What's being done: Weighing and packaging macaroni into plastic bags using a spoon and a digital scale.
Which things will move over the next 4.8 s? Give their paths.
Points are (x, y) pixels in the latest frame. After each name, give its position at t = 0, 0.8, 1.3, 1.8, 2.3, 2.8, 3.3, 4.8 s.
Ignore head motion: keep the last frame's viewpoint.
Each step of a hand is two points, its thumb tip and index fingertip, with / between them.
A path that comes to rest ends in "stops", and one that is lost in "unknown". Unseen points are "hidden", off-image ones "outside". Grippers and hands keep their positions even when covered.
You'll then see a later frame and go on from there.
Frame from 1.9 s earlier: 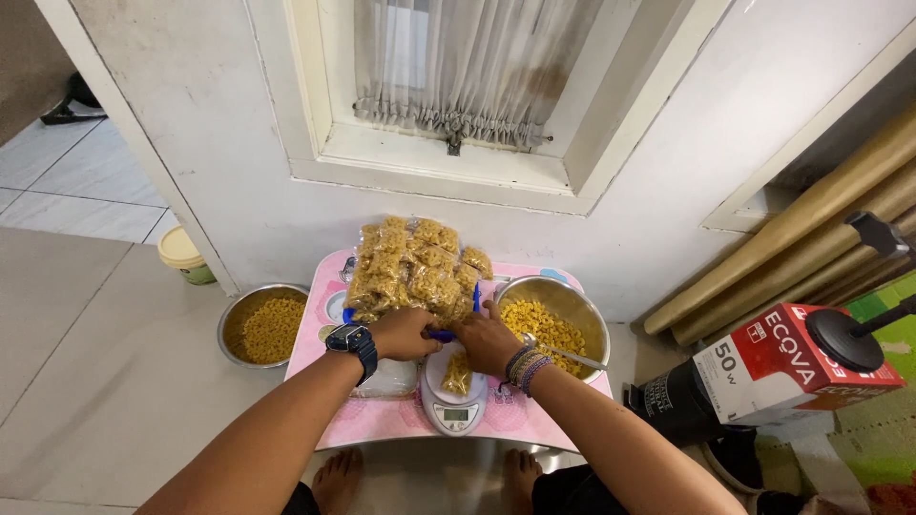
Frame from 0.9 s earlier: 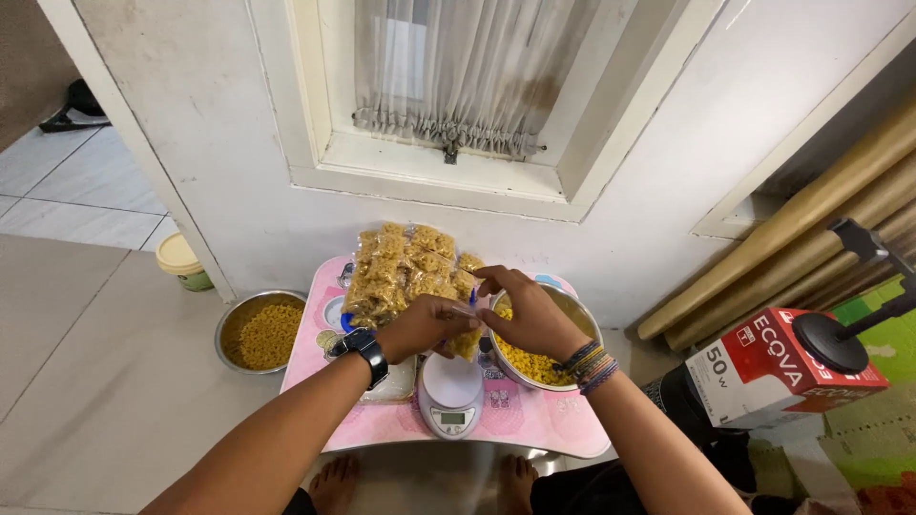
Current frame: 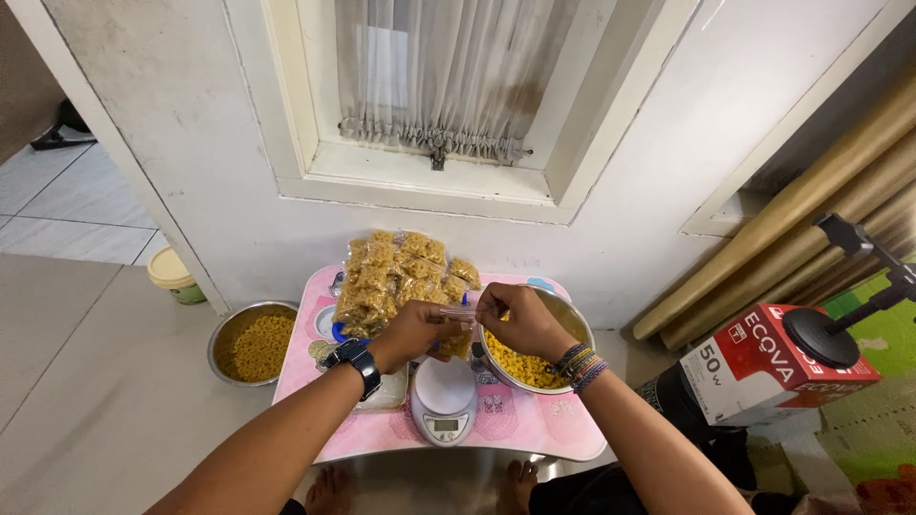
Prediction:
small clear bag of macaroni: (454, 336) (457, 340) (467, 334) (465, 345) (470, 348) (464, 340) (461, 332) (449, 301)
left hand: (463, 329)/(467, 318) (468, 330)/(471, 322) (478, 323)/(475, 326) (474, 328)/(475, 327) (477, 334)/(478, 338) (472, 325)/(471, 331) (464, 320)/(460, 329) (456, 294)/(451, 287)
right hand: (483, 318)/(484, 316) (479, 318)/(475, 318) (481, 312)/(479, 311) (476, 317)/(471, 317) (471, 322)/(471, 321) (478, 315)/(477, 315) (481, 314)/(484, 316) (458, 304)/(460, 286)

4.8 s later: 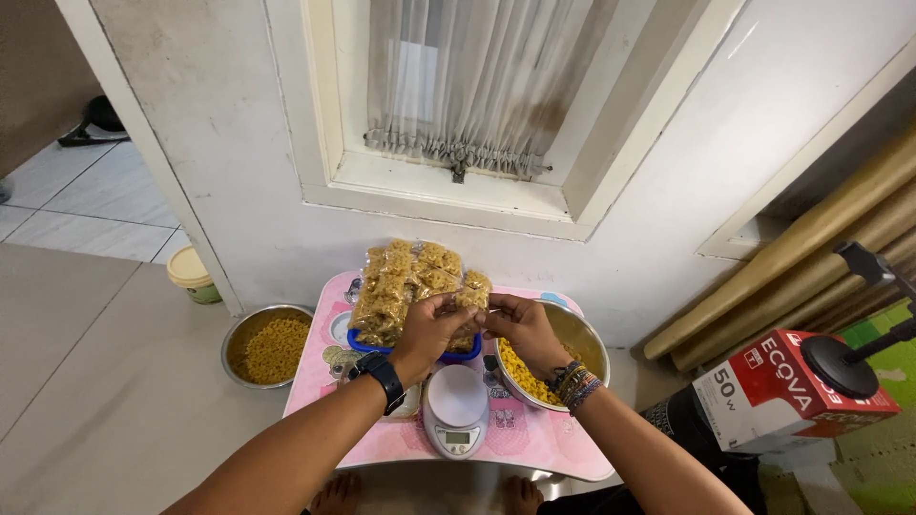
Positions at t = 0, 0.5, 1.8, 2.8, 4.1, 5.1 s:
small clear bag of macaroni: (469, 316) (468, 271) hidden hidden hidden hidden
small clear zip bag: hidden hidden hidden (444, 351) (469, 342) (472, 338)
left hand: (475, 310)/(469, 302) (456, 338)/(447, 319) (382, 402)/(407, 381) (430, 340)/(428, 345) (475, 338)/(461, 344) (488, 368)/(488, 316)
right hand: (476, 319)/(478, 301) (475, 271)/(479, 269) (467, 270)/(469, 269) (475, 357)/(475, 329) (474, 353)/(476, 330) (493, 334)/(493, 315)

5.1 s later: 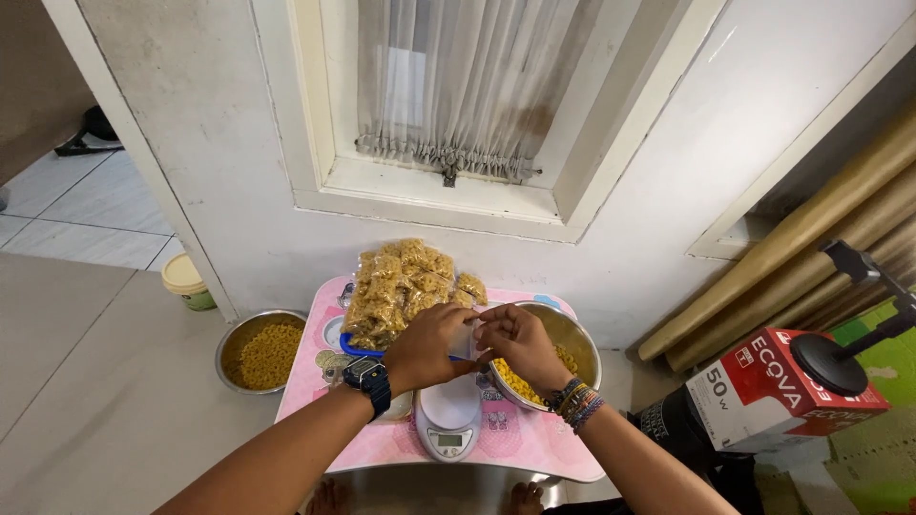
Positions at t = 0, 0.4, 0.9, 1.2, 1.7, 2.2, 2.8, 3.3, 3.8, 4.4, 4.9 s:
small clear zip bag: (464, 340) (463, 339) (468, 335) (468, 336) (470, 331) (465, 338) (469, 342) (472, 345) (470, 348) (472, 348) (475, 356)
metal spoon: hidden hidden hidden hidden hidden (537, 374) (548, 349) (544, 356) (535, 365) (545, 342) (514, 351)
left hand: (480, 370)/(479, 318) (472, 366)/(473, 317) (475, 358)/(473, 314) (477, 359)/(471, 318) (483, 348)/(469, 320) (480, 355)/(469, 328) (481, 360)/(471, 332) (484, 366)/(473, 335) (484, 370)/(474, 336) (486, 372)/(473, 340) (489, 381)/(481, 349)
right hand: (484, 336)/(484, 317) (475, 346)/(479, 337) (487, 333)/(482, 336) (488, 335)/(473, 332) (505, 325)/(502, 325) (559, 377)/(557, 377) (576, 356)/(578, 352) (555, 363)/(553, 372) (550, 354)/(561, 369) (566, 341)/(579, 348) (538, 348)/(547, 355)

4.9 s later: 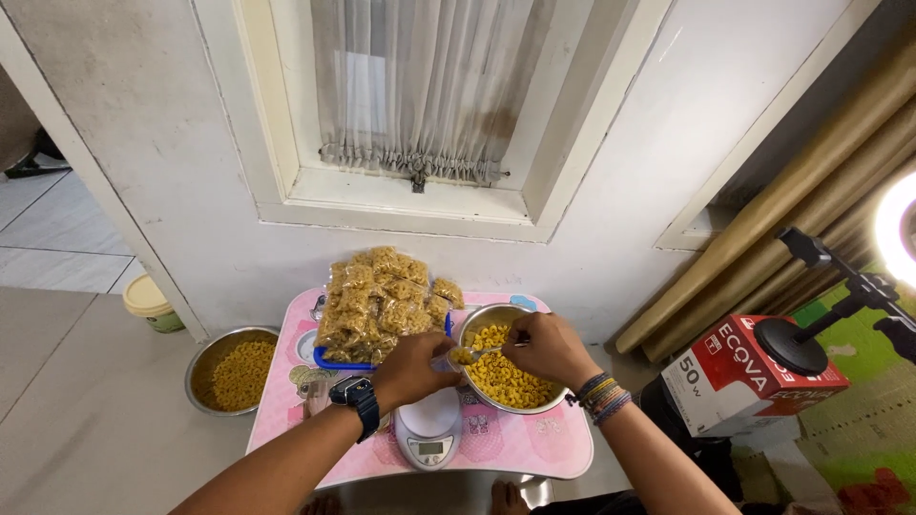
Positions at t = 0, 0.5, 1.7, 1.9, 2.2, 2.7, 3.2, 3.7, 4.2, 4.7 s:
metal spoon: (484, 352) (510, 322) (524, 349) (525, 343) (507, 338) (474, 344) (523, 344) (505, 365) (514, 347) (487, 344)
right hand: (510, 347)/(519, 353) (542, 318)/(537, 322) (545, 339)/(554, 348) (545, 334)/(556, 342) (531, 329)/(539, 338) (501, 337)/(504, 340) (552, 335)/(553, 338) (521, 352)/(531, 358) (541, 339)/(549, 343) (510, 340)/(521, 338)

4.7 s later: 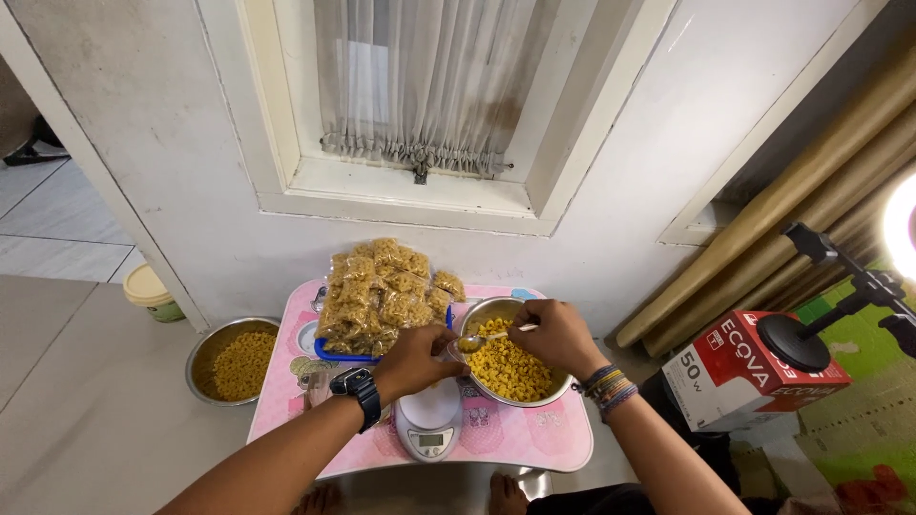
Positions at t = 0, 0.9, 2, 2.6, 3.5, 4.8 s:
metal spoon: (490, 338) (534, 362) (513, 338) (476, 343) (519, 363) (492, 339)
right hand: (513, 333)/(523, 332) (532, 359)/(539, 358) (534, 324)/(549, 336) (501, 329)/(508, 337) (530, 350)/(538, 362) (524, 327)/(530, 335)

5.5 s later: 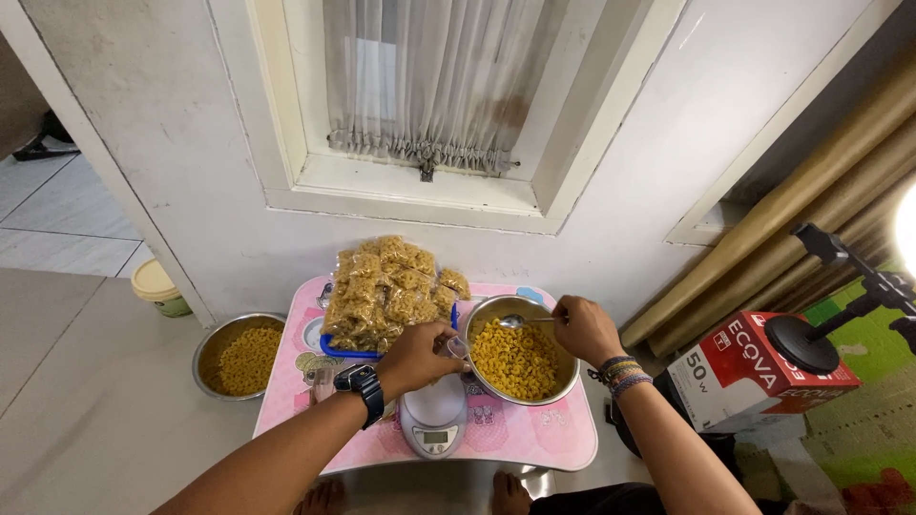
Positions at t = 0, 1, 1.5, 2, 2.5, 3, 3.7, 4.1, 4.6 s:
metal spoon: (531, 320) (517, 352) (520, 337) (491, 338) (515, 322) (529, 354) (523, 368) (522, 372) (531, 373)
left hand: (464, 372)/(455, 343) (464, 372)/(455, 344) (466, 372)/(457, 344) (466, 374)/(455, 347) (473, 357)/(461, 336) (474, 336)/(468, 329) (470, 335)/(465, 328) (463, 328)/(463, 328) (467, 329)/(468, 336)
right hand: (560, 321)/(559, 321) (539, 346)/(557, 348) (541, 330)/(558, 333) (515, 333)/(526, 331) (547, 317)/(548, 320) (555, 348)/(552, 346) (542, 355)/(545, 356) (547, 365)/(548, 370) (498, 335)/(494, 313)

